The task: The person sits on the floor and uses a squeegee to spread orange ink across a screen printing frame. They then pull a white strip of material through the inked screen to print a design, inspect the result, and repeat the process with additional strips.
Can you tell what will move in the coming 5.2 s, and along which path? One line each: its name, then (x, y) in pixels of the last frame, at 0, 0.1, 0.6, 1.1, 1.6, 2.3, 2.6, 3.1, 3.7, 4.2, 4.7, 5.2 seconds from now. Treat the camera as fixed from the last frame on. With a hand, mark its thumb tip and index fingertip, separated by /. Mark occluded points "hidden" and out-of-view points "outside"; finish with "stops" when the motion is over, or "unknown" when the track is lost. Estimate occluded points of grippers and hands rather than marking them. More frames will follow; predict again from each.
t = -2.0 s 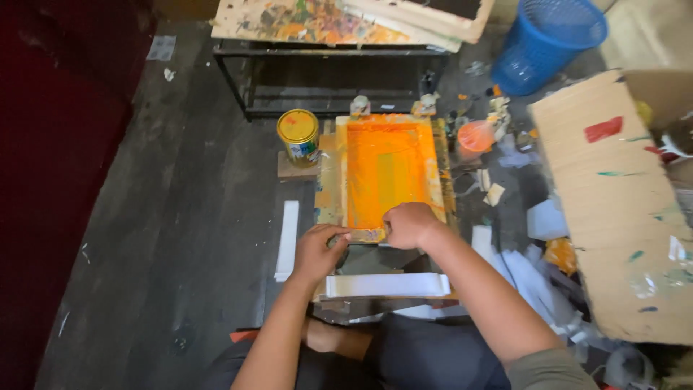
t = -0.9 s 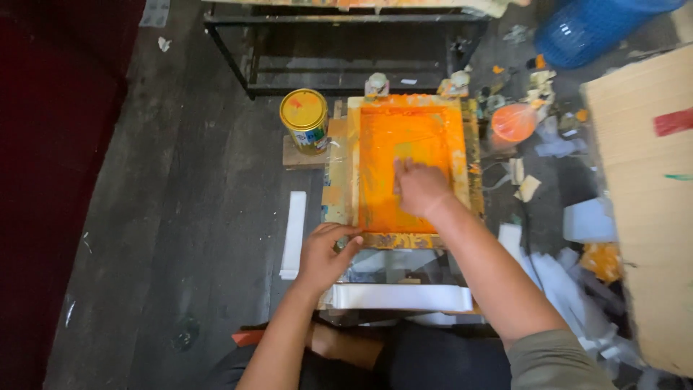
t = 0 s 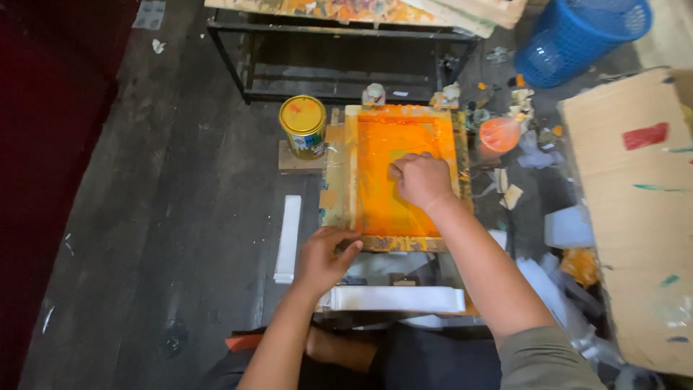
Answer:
small wooden squeegee: (395, 172) (394, 175) (401, 229) (403, 178) (394, 183) (399, 239) (401, 198) (394, 203) (477, 232) (468, 233) (466, 230) (481, 218)
orange-inked screen printing frame: (403, 177) (403, 173) (407, 182) (406, 181) (408, 173) (405, 192) (406, 183) (405, 177) (413, 189) (416, 187) (417, 188) (419, 178)
left hand: (359, 242)/(360, 235) (360, 240)/(359, 233) (359, 242)/(357, 238) (359, 245)/(359, 238) (359, 237)/(359, 233) (358, 258)/(358, 248) (352, 241)/(354, 237) (357, 234)/(356, 233) (340, 247)/(344, 242) (346, 254)/(347, 246) (355, 257)/(355, 266) (386, 277)/(387, 271)
right hand: (401, 179)/(397, 171) (396, 186)/(393, 167) (408, 242)/(405, 237) (411, 188)/(398, 174) (401, 193)/(392, 176) (402, 254)/(394, 221) (403, 207)/(399, 197) (397, 215)/(394, 203) (484, 248)/(464, 223) (440, 260)/(438, 222) (435, 254)/(434, 221) (443, 241)/(447, 222)

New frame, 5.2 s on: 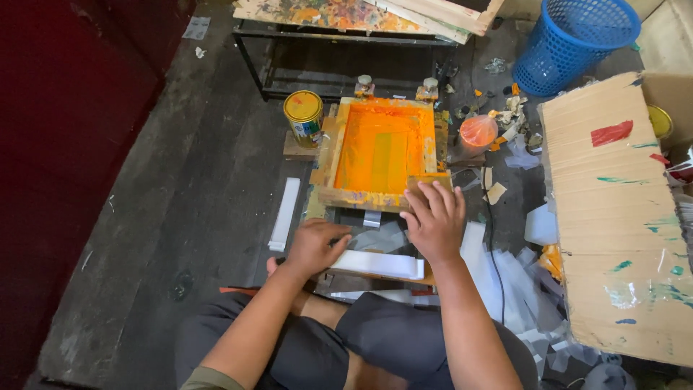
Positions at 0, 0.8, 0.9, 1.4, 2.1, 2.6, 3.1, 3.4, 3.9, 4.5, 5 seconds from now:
small wooden squeegee: (429, 186) (435, 175) (435, 178) (421, 202) (398, 193) stops
translucent white strip: (372, 219) (371, 217) (370, 220) (371, 242) (389, 239) (396, 237) (365, 214) (354, 209) (350, 208) (323, 223) (315, 229)
left hand: (348, 235)/(350, 231) (362, 236)/(362, 241) (352, 240)/(356, 240) (321, 228)/(320, 220) (338, 228)/(337, 228) (343, 232)/(341, 233) (315, 212)/(314, 214) (301, 204)/(302, 210) (300, 203)/(301, 208) (343, 233)/(347, 230) (347, 231)/(347, 228)
right hand: (403, 211)/(406, 194) (405, 205)/(411, 185) (404, 207)/(412, 187) (400, 225)/(402, 196) (356, 238)/(351, 226) (362, 235)/(360, 231) (386, 213)/(390, 209) (396, 212)/(396, 208) (404, 213)/(401, 204) (370, 230)/(369, 219) (361, 235)/(363, 227)

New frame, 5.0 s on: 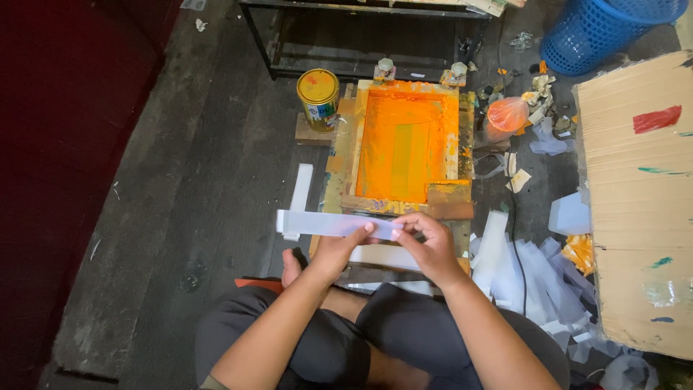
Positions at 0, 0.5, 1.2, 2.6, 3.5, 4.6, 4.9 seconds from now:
translucent white strip: (340, 225) (370, 208) (382, 199) (403, 207) (418, 232) (377, 205) (369, 205)
left hand: (374, 227)/(372, 223) (346, 207)/(349, 206) (329, 200)/(327, 197) (348, 211)/(341, 202) (371, 229)/(370, 233) (318, 194)/(316, 190) (318, 204)/(322, 178)
right hand: (391, 233)/(392, 224) (428, 214)/(428, 206) (444, 206)/(444, 201) (451, 213)/(437, 186) (392, 237)/(382, 220) (437, 210)/(428, 198) (434, 210)/(425, 197)

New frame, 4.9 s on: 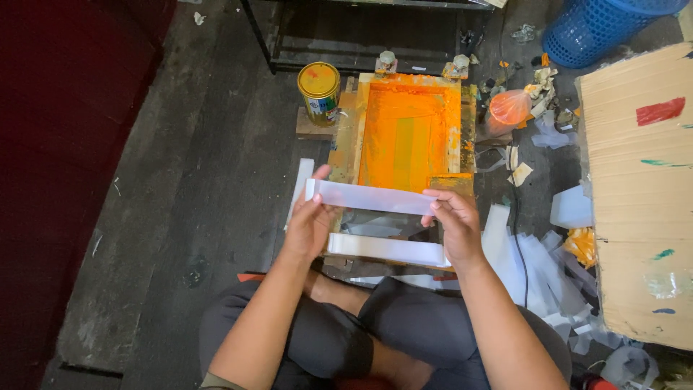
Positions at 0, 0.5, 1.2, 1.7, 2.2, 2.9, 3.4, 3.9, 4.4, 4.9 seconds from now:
translucent white strip: (371, 198) (346, 222) (346, 226) (363, 213) (385, 204) (393, 196) (392, 202) (383, 207) (399, 200) (422, 199)
left hand: (320, 197)/(324, 171) (377, 222)/(386, 205) (383, 227)/(378, 222) (365, 217)/(353, 215) (342, 200)/(343, 207) (341, 192)/(345, 197) (341, 194)/(343, 192) (335, 193)/(335, 188) (345, 200)/(337, 195) (379, 228)/(369, 208)
right hand: (436, 203)/(427, 190) (400, 225)/(392, 212) (395, 229)/(387, 215) (422, 215)/(415, 204) (445, 204)/(439, 195) (455, 198)/(452, 189) (431, 205)/(440, 189) (413, 230)/(414, 217) (433, 210)/(435, 204) (457, 191)/(459, 187)

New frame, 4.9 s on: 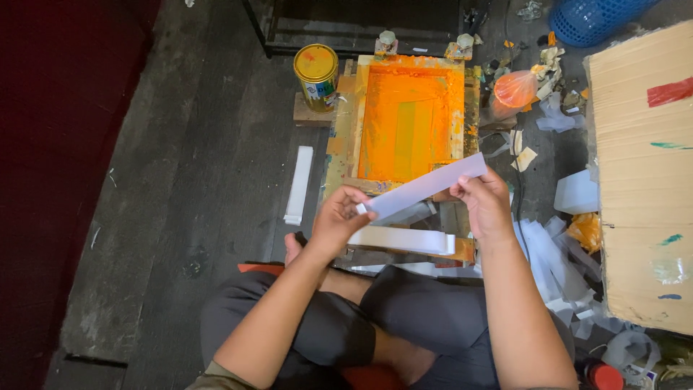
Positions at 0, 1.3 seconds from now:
translucent white strip: (422, 187) (429, 213)
left hand: (379, 217)/(368, 197) (422, 274)/(424, 264)
right hand: (458, 178)/(461, 174) (440, 178)/(449, 174)

